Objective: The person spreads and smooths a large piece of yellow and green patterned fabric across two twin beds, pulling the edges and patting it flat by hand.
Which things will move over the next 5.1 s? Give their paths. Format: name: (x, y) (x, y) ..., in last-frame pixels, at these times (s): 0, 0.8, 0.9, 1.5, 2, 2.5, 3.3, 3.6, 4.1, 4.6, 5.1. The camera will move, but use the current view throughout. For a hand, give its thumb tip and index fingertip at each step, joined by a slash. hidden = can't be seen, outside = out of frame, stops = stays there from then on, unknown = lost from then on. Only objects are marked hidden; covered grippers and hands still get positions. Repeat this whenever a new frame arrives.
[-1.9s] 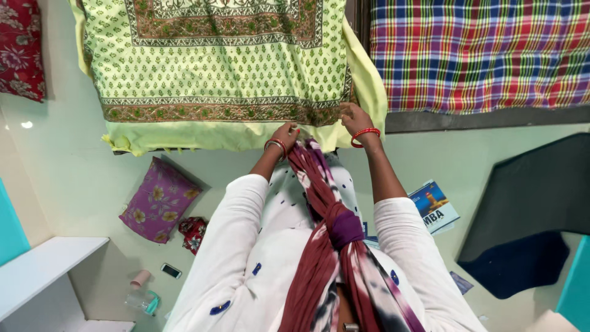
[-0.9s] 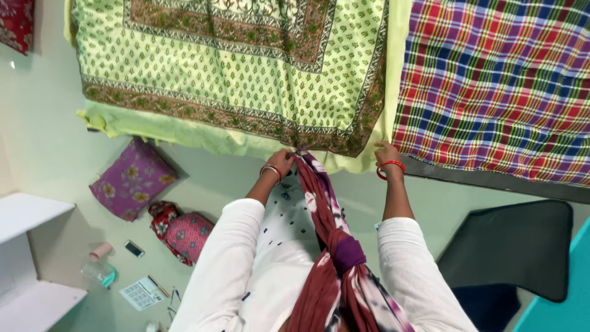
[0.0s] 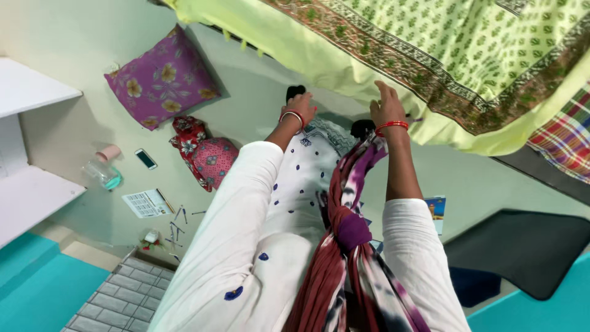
yellow-green patterned bedsheet: (424, 51) (382, 28) (377, 20) (346, 3) (356, 9) outside outside outside (361, 8) outside outside
left hand: (313, 110)/(309, 97) (273, 55)/(275, 61) (270, 54)/(274, 60) outside/(144, 1) (272, 100)/(275, 68) (271, 92)/(278, 84) (295, 112)/(312, 102) (288, 113)/(304, 103) (305, 158)/(308, 151) (285, 127)/(286, 123) (184, 114)/(187, 114)
right hand: (374, 103)/(378, 82) (293, 80)/(297, 46) (302, 77)/(303, 51) (277, 106)/(274, 98) (278, 101)/(278, 93) (306, 88)/(311, 77) (390, 119)/(390, 113) (452, 158)/(452, 155) (393, 191)/(395, 186) (366, 148)/(363, 138) (270, 97)/(267, 91)

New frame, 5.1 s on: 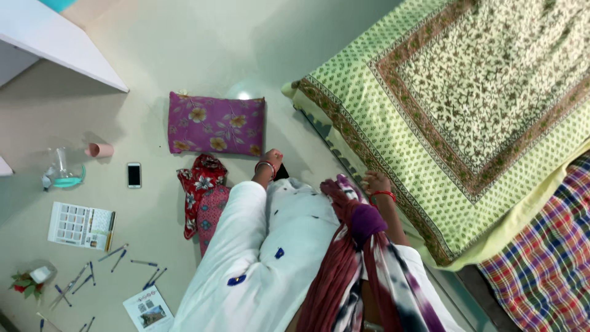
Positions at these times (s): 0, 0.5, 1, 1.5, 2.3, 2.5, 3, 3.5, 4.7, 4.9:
yellow-green patterned bedsheet: (466, 115) (466, 115) (466, 115) (466, 115) (466, 115) (466, 115) (466, 115) (466, 115) outside outside
left hand: (285, 153)/(284, 155) (220, 141)/(222, 148) (210, 25)/(209, 29) outside outside outside outside outside outside outside
right hand: (367, 173)/(363, 169) (305, 104)/(303, 105) (283, 8)/(279, 7) outside outside outside outside outside outside outside

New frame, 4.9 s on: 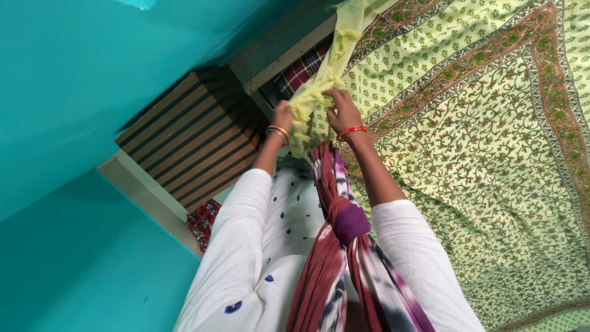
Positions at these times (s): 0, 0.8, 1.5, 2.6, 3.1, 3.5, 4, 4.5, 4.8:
yellow-green patterned bedsheet: (479, 166) (473, 177) (503, 166) (549, 79) (477, 62) (560, 43) (528, 109) (506, 185) (482, 218)
left hand: (289, 101)/(288, 105) (297, 110)/(287, 84) (364, 90)/(363, 68) outside outside outside (419, 15)/outside (344, 128)/(353, 106) (323, 152)/(330, 131)
right hand: (330, 111)/(324, 95) (318, 104)/(320, 73) (406, 93)/(420, 68) outside outside unknown

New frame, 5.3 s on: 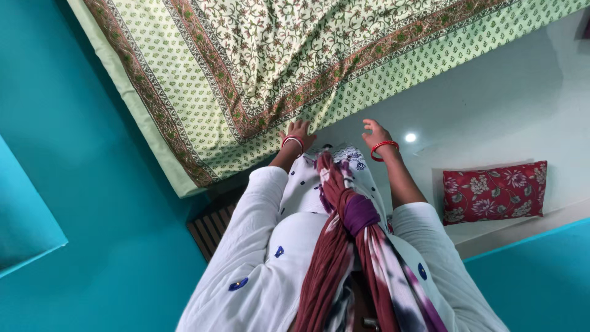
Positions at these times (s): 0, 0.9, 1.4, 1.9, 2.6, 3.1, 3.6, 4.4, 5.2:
yellow-green patterned bedsheet: (290, 51) (315, 47) (350, 32) (360, 27) (362, 21) outside stops
left hand: (315, 137)/(307, 121) (361, 97)/(358, 82) (371, 92)/(363, 76) (366, 77)/(360, 68) (391, 118)/(383, 109) (359, 117)/(346, 113) (357, 130)/(340, 131) (563, 40)/(560, 39) outside
right hand: (363, 135)/(364, 120) (397, 90)/(393, 76) (399, 55)/(392, 44) (407, 50)/(408, 48) (435, 70)/(423, 49) (414, 83)/(407, 76) (429, 82)/(427, 64) outside outside

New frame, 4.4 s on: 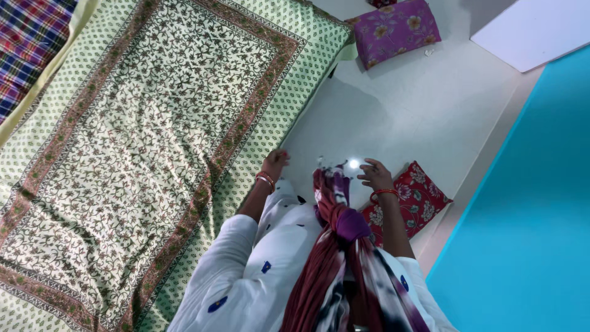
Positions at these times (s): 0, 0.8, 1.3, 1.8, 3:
left hand: (286, 150)/(288, 147) (400, 7)/(396, 24) outside outside outside
right hand: (365, 167)/(365, 159) (450, 68)/(447, 65) (513, 7)/(508, 3) outside outside

